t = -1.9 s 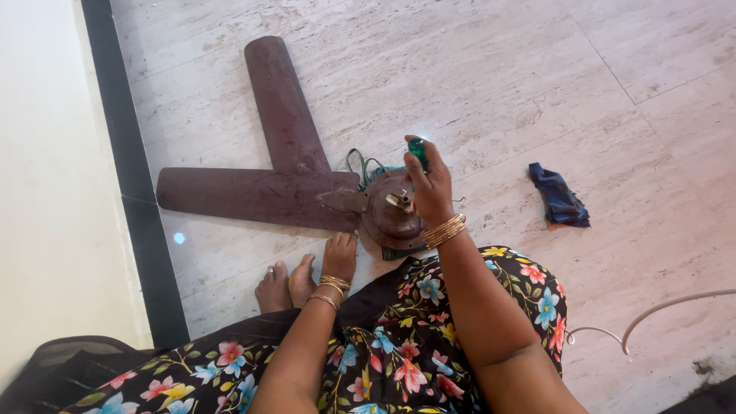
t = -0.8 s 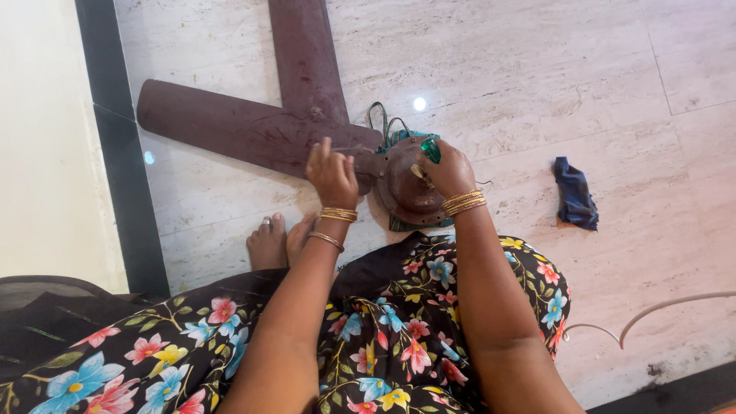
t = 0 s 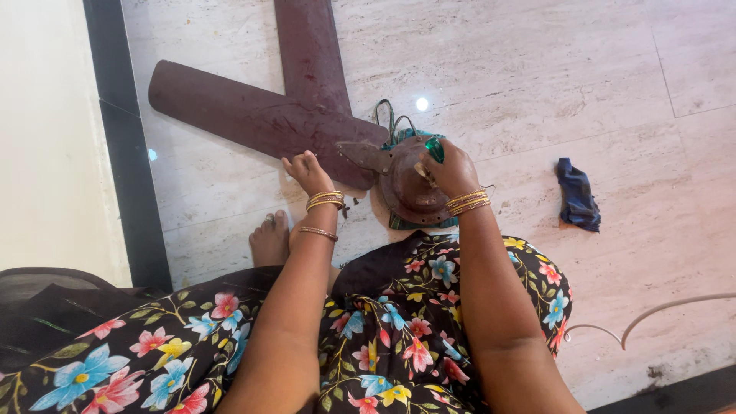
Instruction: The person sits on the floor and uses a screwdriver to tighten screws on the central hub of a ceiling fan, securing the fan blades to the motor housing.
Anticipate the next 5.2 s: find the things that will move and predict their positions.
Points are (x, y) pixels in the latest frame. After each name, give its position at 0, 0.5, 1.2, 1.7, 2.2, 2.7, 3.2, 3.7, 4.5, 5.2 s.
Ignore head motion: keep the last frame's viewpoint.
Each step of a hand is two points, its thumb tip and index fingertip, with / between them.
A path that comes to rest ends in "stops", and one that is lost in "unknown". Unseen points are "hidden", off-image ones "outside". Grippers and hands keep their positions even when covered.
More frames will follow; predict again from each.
green-handled screwdriver: (435, 151) (430, 158) (438, 169) (438, 171) (439, 175) (436, 176) (435, 177) (445, 175) (432, 160) (420, 165)
maroon fan blade: (267, 124) (266, 117) (267, 124) (267, 111) (253, 131) (250, 146) (254, 147) (256, 146) stops
left hand: (306, 150)/(311, 154) (304, 149)/(310, 152) (303, 145)/(309, 150) (308, 145)/(317, 151) (343, 141)/(338, 146) (377, 161)/(378, 155) (386, 161)/(387, 160) stops
right hand: (421, 155)/(439, 141) (416, 183)/(431, 154) (424, 185)/(442, 159) (424, 183)/(433, 161) (426, 187)/(432, 164) (425, 189)/(427, 169) (424, 189)/(428, 168) (426, 181)/(436, 158) (415, 160)/(428, 153) (404, 168)/(420, 159)

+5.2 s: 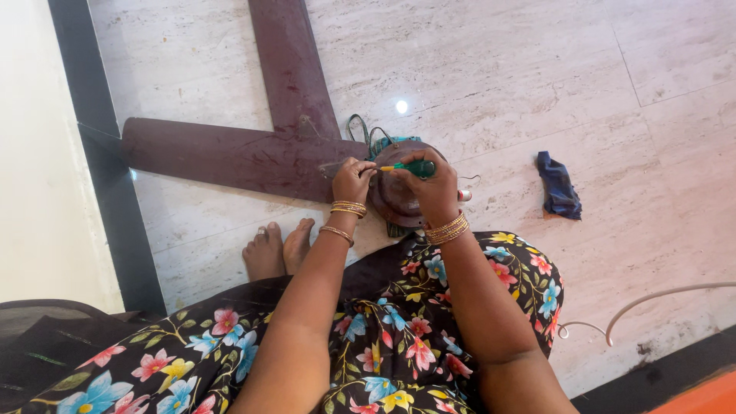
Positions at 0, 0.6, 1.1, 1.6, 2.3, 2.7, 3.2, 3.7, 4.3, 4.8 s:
green-handled screwdriver: (408, 168) (405, 168) (405, 164) (396, 162) (394, 160) (397, 156) (397, 159) (391, 160) stops
right hand: (393, 172)/(407, 163) (389, 173)/(405, 163) (392, 167)/(407, 154) (397, 171)/(397, 149) (394, 165)/(399, 135) (396, 160)/(405, 132) (390, 164)/(408, 146) (383, 167)/(394, 142) (380, 171)/(396, 150) (378, 168)/(394, 148)

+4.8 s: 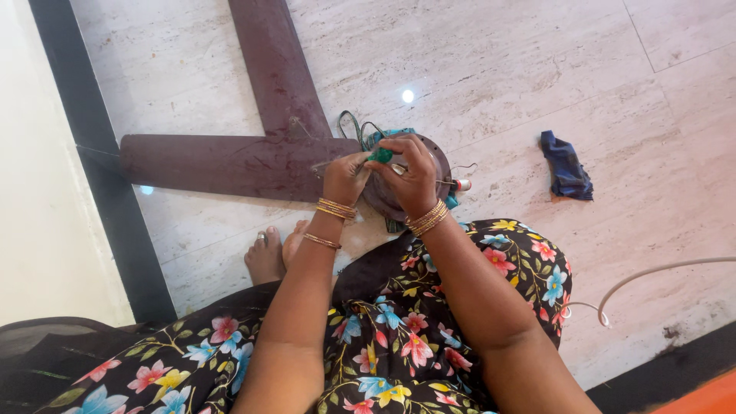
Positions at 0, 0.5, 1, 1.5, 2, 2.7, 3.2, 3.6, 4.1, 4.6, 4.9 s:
right hand: (368, 162)/(381, 140) (365, 163)/(377, 135) (369, 165)/(377, 134) (371, 167)/(369, 137) (369, 168)/(363, 147) (365, 168)/(373, 141) (370, 172)/(371, 141) (370, 174)/(375, 143) (374, 175)/(374, 144) (379, 175)/(371, 147) (376, 174)/(375, 151)

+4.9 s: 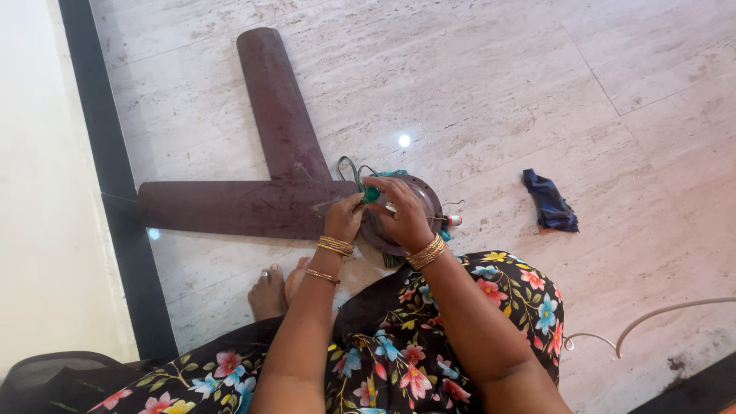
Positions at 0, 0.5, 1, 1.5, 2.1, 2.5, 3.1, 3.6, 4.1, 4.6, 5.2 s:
right hand: (370, 206)/(368, 185) (368, 211)/(363, 188) (364, 209)/(362, 193) (371, 209)/(353, 190) (369, 208)/(359, 184) (363, 208)/(352, 187) (380, 204)/(355, 190) (377, 203)/(353, 191) (371, 203)/(352, 192) (366, 204)/(354, 191) (364, 202)/(360, 183)

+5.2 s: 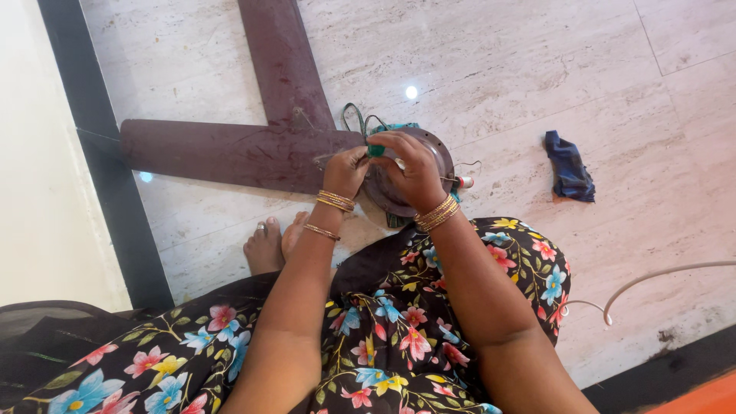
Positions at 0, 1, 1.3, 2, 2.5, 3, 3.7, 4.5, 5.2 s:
green-handled screwdriver: (375, 151) (382, 150) (381, 152) (393, 147) (401, 145) (388, 141) (386, 144) (378, 135) (375, 137)
right hand: (374, 160)/(373, 138) (372, 156)/(385, 135) (372, 162)/(374, 138) (383, 153)/(399, 134) (389, 143)/(411, 126) (395, 147)/(397, 117) (393, 146)/(394, 120) (382, 141)/(376, 117) (370, 144)/(378, 117)

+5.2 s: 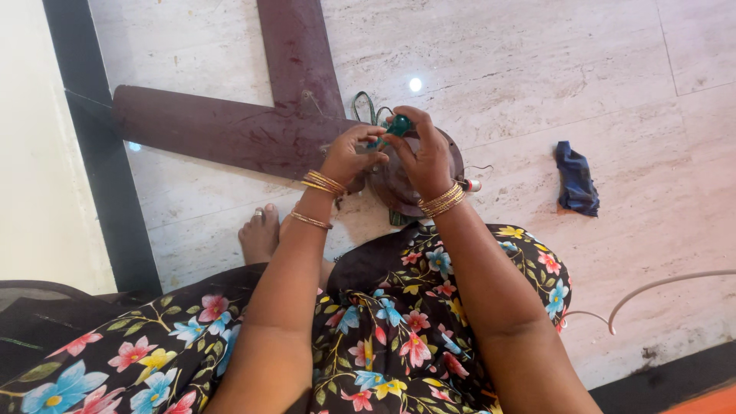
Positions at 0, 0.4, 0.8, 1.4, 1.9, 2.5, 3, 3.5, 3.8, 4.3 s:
right hand: (386, 136)/(398, 109) (386, 144)/(385, 108) (381, 140)/(388, 112) (380, 144)/(386, 115) (381, 145)/(385, 116) (379, 140)/(397, 121) (382, 146)/(383, 111) (385, 148)/(380, 121) (389, 149)/(379, 121) (386, 151)/(376, 127)

